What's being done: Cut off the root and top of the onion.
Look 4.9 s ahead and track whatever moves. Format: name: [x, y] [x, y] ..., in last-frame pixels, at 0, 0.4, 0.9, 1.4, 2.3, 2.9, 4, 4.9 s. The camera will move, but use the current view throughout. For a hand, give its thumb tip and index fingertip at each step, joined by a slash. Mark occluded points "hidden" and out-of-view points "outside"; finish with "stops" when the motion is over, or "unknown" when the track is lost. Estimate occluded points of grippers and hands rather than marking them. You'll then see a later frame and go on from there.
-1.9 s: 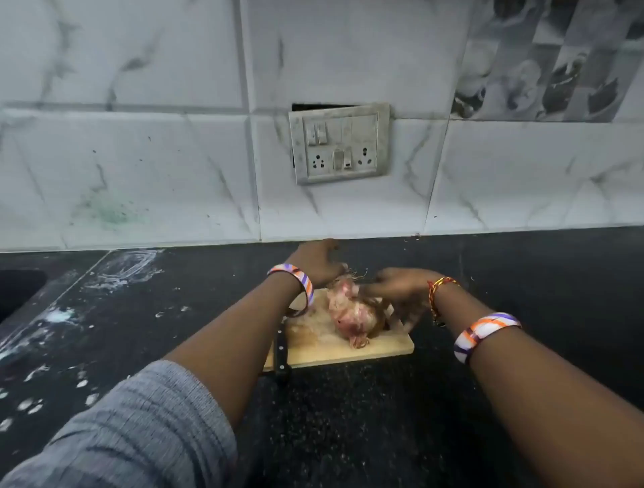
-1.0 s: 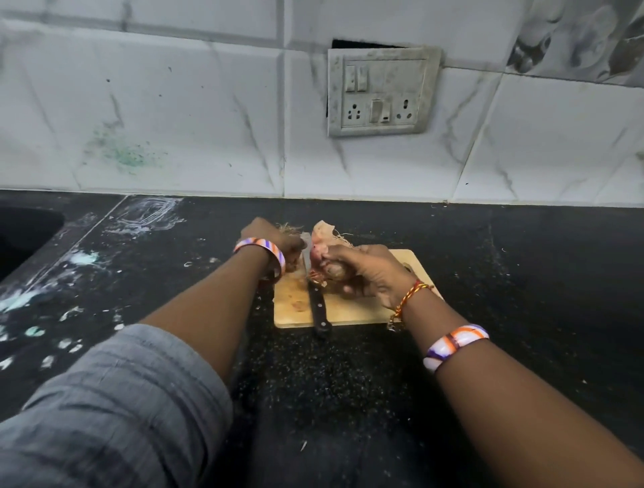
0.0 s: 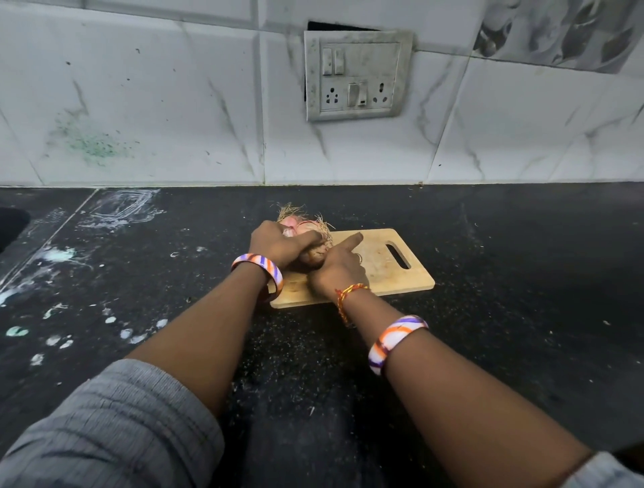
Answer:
red onion with loose papery skin: [313, 241] [330, 234] [351, 250] [355, 246] [354, 244] [344, 247] stops
onion with long dry roots: [291, 223] [289, 234] [286, 247] stops
black-handled knife: [345, 267] [380, 258] [409, 259] [393, 260] [382, 255] [376, 269] [377, 239] [378, 242]
left hand: [320, 233]/[301, 249] [346, 240]/[314, 232] [370, 266]/[346, 224] [365, 252]/[348, 224] [360, 248]/[345, 226] [342, 242]/[334, 225] [353, 254]/[338, 218] [355, 252]/[333, 220]
right hand: [312, 271]/[361, 234] [382, 262]/[388, 265] [411, 273]/[401, 254] [403, 281]/[395, 244] [392, 309]/[393, 267] [387, 320]/[380, 265] [388, 286]/[383, 237] [385, 291]/[384, 239]

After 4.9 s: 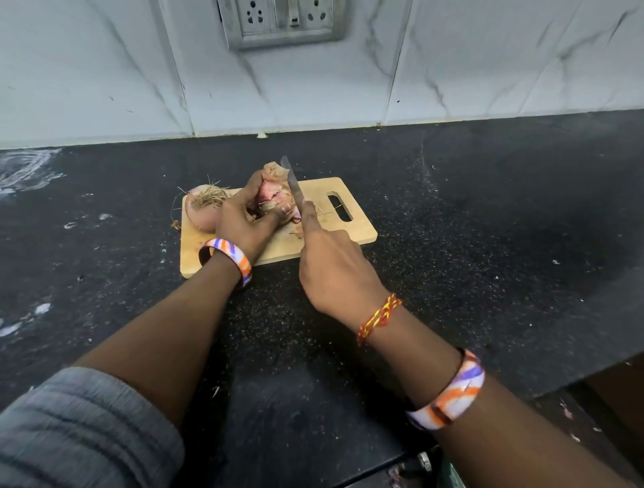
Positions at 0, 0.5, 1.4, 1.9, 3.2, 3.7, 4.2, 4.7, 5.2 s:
red onion with loose papery skin: [275, 197] [278, 196] [262, 179] [275, 198] [279, 205] [277, 206] [290, 211] [279, 201] [282, 199]
black-handled knife: [297, 191] [303, 195] [313, 202] [295, 219] [311, 183] [322, 175] [332, 176] [338, 194] [302, 192]
left hand: [284, 206]/[256, 170] [285, 207]/[260, 171] [271, 172]/[246, 155] [281, 206]/[260, 170] [272, 176]/[254, 200] [274, 212]/[252, 195] [295, 226]/[290, 181] [291, 231]/[271, 178] [292, 226]/[267, 184]
right hand: [307, 249]/[306, 187] [302, 235]/[301, 185] [329, 254]/[323, 199] [298, 254]/[298, 208] [310, 207]/[314, 175] [322, 196]/[321, 172] [321, 191]/[324, 177] [338, 211]/[335, 187] [320, 219]/[306, 182]

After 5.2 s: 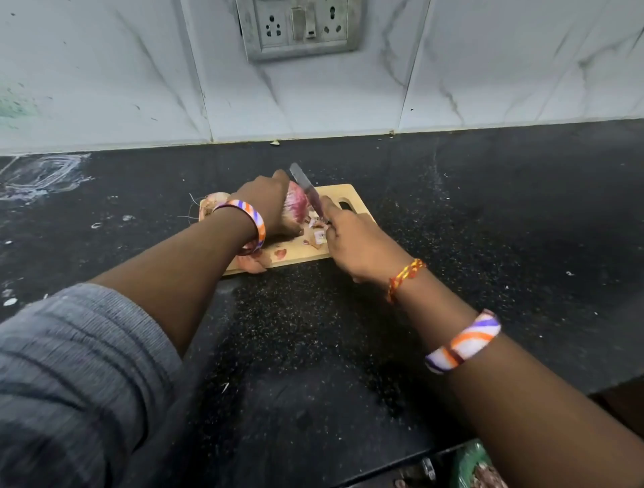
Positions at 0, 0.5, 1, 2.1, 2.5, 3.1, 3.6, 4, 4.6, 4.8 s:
red onion with loose papery skin: [294, 204] [287, 203] [288, 205] [287, 204] [284, 204] [280, 202] [284, 200] [282, 199] [280, 207] [282, 206]
black-handled knife: [313, 198] [304, 212] [319, 198] [304, 226] [315, 200] [309, 216] [304, 229] [303, 228] [314, 198] [300, 229]
left hand: [303, 230]/[280, 189] [297, 227]/[281, 188] [295, 231]/[282, 184] [294, 231]/[282, 187] [293, 230]/[281, 184] [289, 232]/[271, 186] [294, 221]/[266, 185] [294, 223]/[268, 187] [283, 234]/[271, 192] [288, 230]/[271, 192]
right hand: [330, 225]/[317, 189] [320, 251]/[310, 208] [332, 229]/[323, 183] [310, 274]/[306, 219] [334, 248]/[323, 199] [326, 263]/[315, 211] [323, 279]/[311, 230] [322, 283]/[310, 229] [334, 233]/[317, 186] [318, 281]/[304, 230]

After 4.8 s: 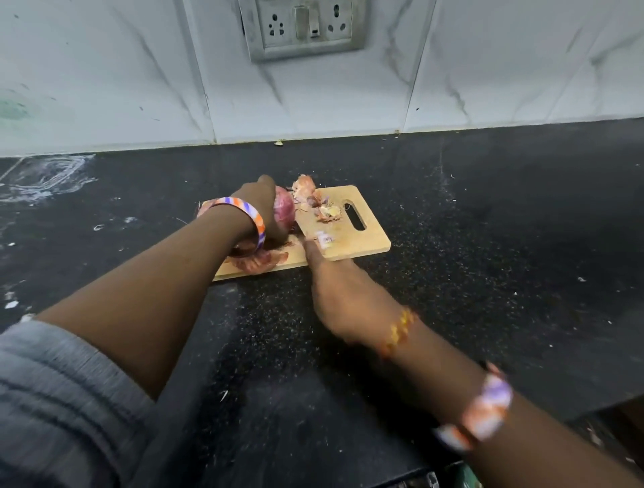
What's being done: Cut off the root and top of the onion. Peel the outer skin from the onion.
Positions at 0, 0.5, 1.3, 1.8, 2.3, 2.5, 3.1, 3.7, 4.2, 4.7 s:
red onion with loose papery skin: [283, 208] [284, 210] [287, 221] [289, 222] [291, 222] [291, 216] [278, 190] [305, 191] [328, 185] [320, 175]
black-handled knife: [301, 233] [303, 235] [344, 239] [304, 244] [321, 228] [298, 239] [318, 224] [326, 227] stops
left hand: [289, 233]/[272, 195] [300, 233]/[266, 222] [290, 184]/[281, 191] [285, 180]/[273, 207] [282, 177]/[275, 198] [277, 175]/[269, 197] [258, 157]/[264, 191] [301, 202]/[306, 171] [293, 196]/[304, 182] [294, 162]/[311, 148]
right hand: [319, 286]/[305, 234] [316, 262]/[305, 219] [352, 266]/[351, 208] [328, 307]/[314, 241] [333, 271]/[330, 218] [305, 286]/[302, 232] [348, 252]/[340, 200] [327, 174]/[323, 167] [329, 180]/[327, 179] [315, 187]/[322, 151]

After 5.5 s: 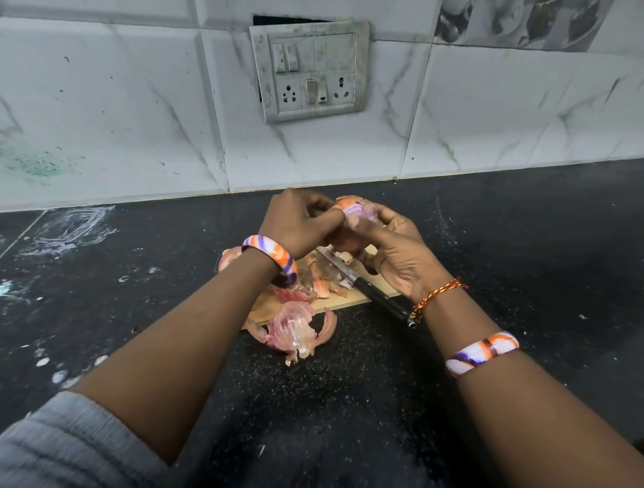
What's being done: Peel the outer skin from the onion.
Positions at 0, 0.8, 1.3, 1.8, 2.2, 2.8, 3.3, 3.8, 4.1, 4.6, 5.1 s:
red onion with loose papery skin: [352, 222] [362, 231] [353, 231] [348, 233] [355, 217] [346, 223] [348, 215] [358, 209] [358, 212] [361, 211] [369, 217]
left hand: [335, 209]/[340, 209] [298, 208]/[293, 220] [332, 217]/[338, 203] [323, 205]/[327, 209] [304, 220]/[320, 220] [331, 223]/[332, 225] [314, 200]/[322, 198] [335, 197]/[336, 198] [314, 195]/[314, 201] [343, 197]/[344, 190] [350, 204]/[340, 211]
right hand: [344, 221]/[351, 205] [349, 243]/[359, 215] [347, 249]/[345, 209] [343, 253]/[343, 212] [350, 239]/[356, 198] [336, 249]/[345, 203] [338, 240]/[352, 194] [341, 236]/[360, 192] [346, 239]/[361, 191] [355, 238]/[362, 191] [358, 245]/[370, 197]

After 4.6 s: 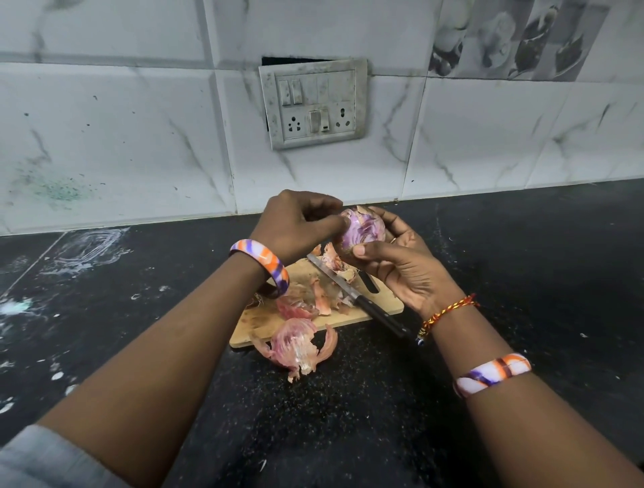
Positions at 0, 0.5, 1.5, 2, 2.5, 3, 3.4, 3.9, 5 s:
red onion with loose papery skin: [359, 231] [367, 237] [368, 236] [366, 231] [375, 218] [362, 228] [362, 226] [360, 226] [358, 238]
left hand: [341, 219]/[343, 212] [348, 226]/[339, 232] [343, 219]/[343, 224] [335, 215]/[336, 222] [334, 209]/[336, 195] [347, 228]/[329, 244] [325, 216]/[337, 212] [332, 220]/[332, 226] [329, 231]/[333, 232]
right hand: [353, 257]/[360, 213] [356, 264]/[367, 218] [353, 262]/[372, 219] [354, 257]/[373, 213] [369, 241]/[375, 203] [349, 251]/[363, 216] [350, 248]/[364, 216] [348, 244]/[360, 216] [352, 255]/[357, 220]

